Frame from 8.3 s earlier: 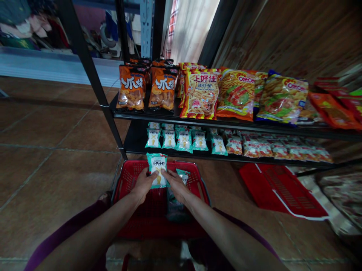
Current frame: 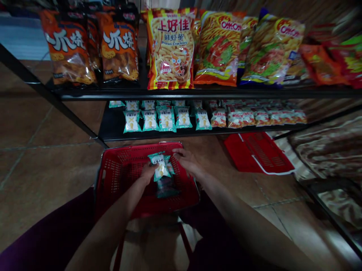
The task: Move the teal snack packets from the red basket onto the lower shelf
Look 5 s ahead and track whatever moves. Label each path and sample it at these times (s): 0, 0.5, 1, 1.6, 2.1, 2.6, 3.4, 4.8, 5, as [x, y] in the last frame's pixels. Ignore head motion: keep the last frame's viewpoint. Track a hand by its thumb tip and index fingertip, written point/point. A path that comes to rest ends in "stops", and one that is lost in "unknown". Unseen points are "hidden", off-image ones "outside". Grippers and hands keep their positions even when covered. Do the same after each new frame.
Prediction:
teal and white snack packet: [160, 166] [143, 163] [142, 164] [154, 178] [164, 163] [164, 163] [158, 172] [150, 160] [148, 158]
left hand: [161, 163]/[159, 164] [139, 162]/[138, 161] [136, 156]/[136, 151] [152, 172]/[153, 160] [148, 172]/[147, 169] [150, 173]/[146, 173] [159, 176]/[158, 170] [149, 161]/[148, 160] [147, 159]/[146, 157]
right hand: [173, 154]/[172, 152] [149, 174]/[151, 165] [155, 160]/[155, 152] [153, 158]/[154, 158] [169, 144]/[170, 145] [171, 143]/[171, 145] [159, 153]/[158, 150] [162, 149]/[161, 141] [156, 159]/[155, 147]

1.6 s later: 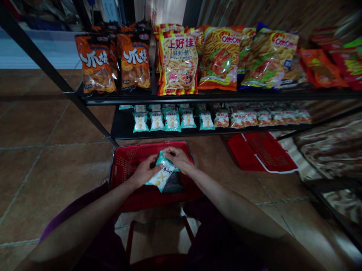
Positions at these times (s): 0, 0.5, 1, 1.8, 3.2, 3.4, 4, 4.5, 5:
teal and white snack packet: [162, 172] [171, 160] [172, 160] [166, 168] [158, 157] [157, 155] [155, 153] [152, 152] [155, 151]
left hand: [162, 166]/[162, 157] [159, 166]/[157, 164] [160, 166]/[157, 167] [169, 169]/[167, 165] [159, 157]/[158, 156] [158, 155]/[156, 153] [153, 152]/[155, 152] [149, 152]/[150, 153] [144, 146]/[149, 149]
right hand: [163, 154]/[164, 154] [176, 143]/[177, 144] [178, 142]/[178, 143] [168, 150]/[167, 148] [170, 147]/[169, 140] [166, 155]/[164, 145] [164, 150]/[163, 151] [162, 154]/[165, 155] [164, 152]/[167, 153]

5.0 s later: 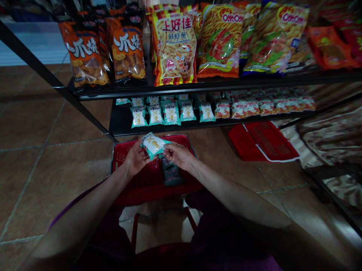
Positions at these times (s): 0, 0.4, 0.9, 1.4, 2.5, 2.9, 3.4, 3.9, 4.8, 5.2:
teal and white snack packet: [154, 145] [155, 147] [156, 148] [152, 156] [152, 151] [152, 147] [151, 147] [151, 146] stops
left hand: [142, 141]/[148, 143] [142, 142]/[143, 142] [140, 142]/[141, 142] [142, 143]/[144, 141] [137, 140]/[136, 140] [142, 139]/[146, 141] [138, 138]/[142, 140] [134, 139]/[137, 139] stops
right hand: [163, 146]/[167, 146] [168, 147]/[171, 147] [167, 150]/[170, 149] [166, 153]/[170, 152] [164, 149]/[166, 147] [159, 163]/[158, 165] [158, 164]/[157, 166] [158, 163]/[155, 164] [160, 151]/[166, 154] [159, 151]/[165, 157]

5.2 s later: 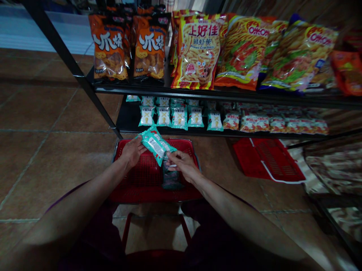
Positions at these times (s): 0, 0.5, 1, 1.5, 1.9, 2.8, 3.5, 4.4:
teal and white snack packet: [157, 145] [157, 144] [158, 147] [159, 148] [158, 152] [156, 156] stops
left hand: [141, 137]/[144, 137] [142, 136]/[145, 136] [141, 137]/[144, 137] [145, 136]/[146, 136] [146, 138]/[144, 139] [149, 138]/[148, 140] [146, 137]/[145, 140] [145, 138]/[144, 141]
right hand: [166, 153]/[170, 160] [165, 154]/[166, 155] [166, 159]/[171, 158] [166, 162]/[172, 160] [165, 164]/[169, 163] [163, 169]/[165, 164] [167, 158]/[171, 161] [168, 161]/[169, 161]

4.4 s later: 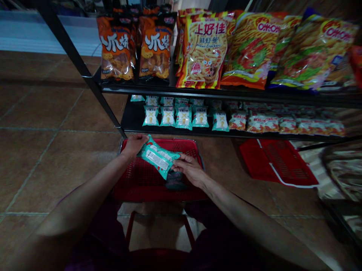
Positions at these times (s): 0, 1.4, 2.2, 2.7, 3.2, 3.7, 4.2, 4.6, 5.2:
teal and white snack packet: [159, 157] [161, 151] [164, 147] [164, 145] [161, 145] [159, 147] [158, 148] stops
left hand: [150, 137]/[149, 140] [145, 139]/[146, 140] [151, 145]/[152, 147] [150, 144]/[150, 141] [148, 142]/[148, 139] [145, 138]/[143, 140] [144, 141]/[143, 140] [142, 143]/[142, 141] [142, 140]/[142, 140]
right hand: [172, 161]/[174, 161] [173, 154]/[178, 156] [174, 150]/[180, 153] [175, 149]/[181, 152] [175, 151]/[180, 149] [171, 155]/[175, 155] [168, 155]/[174, 157] [168, 155]/[171, 155] [167, 158]/[172, 159]

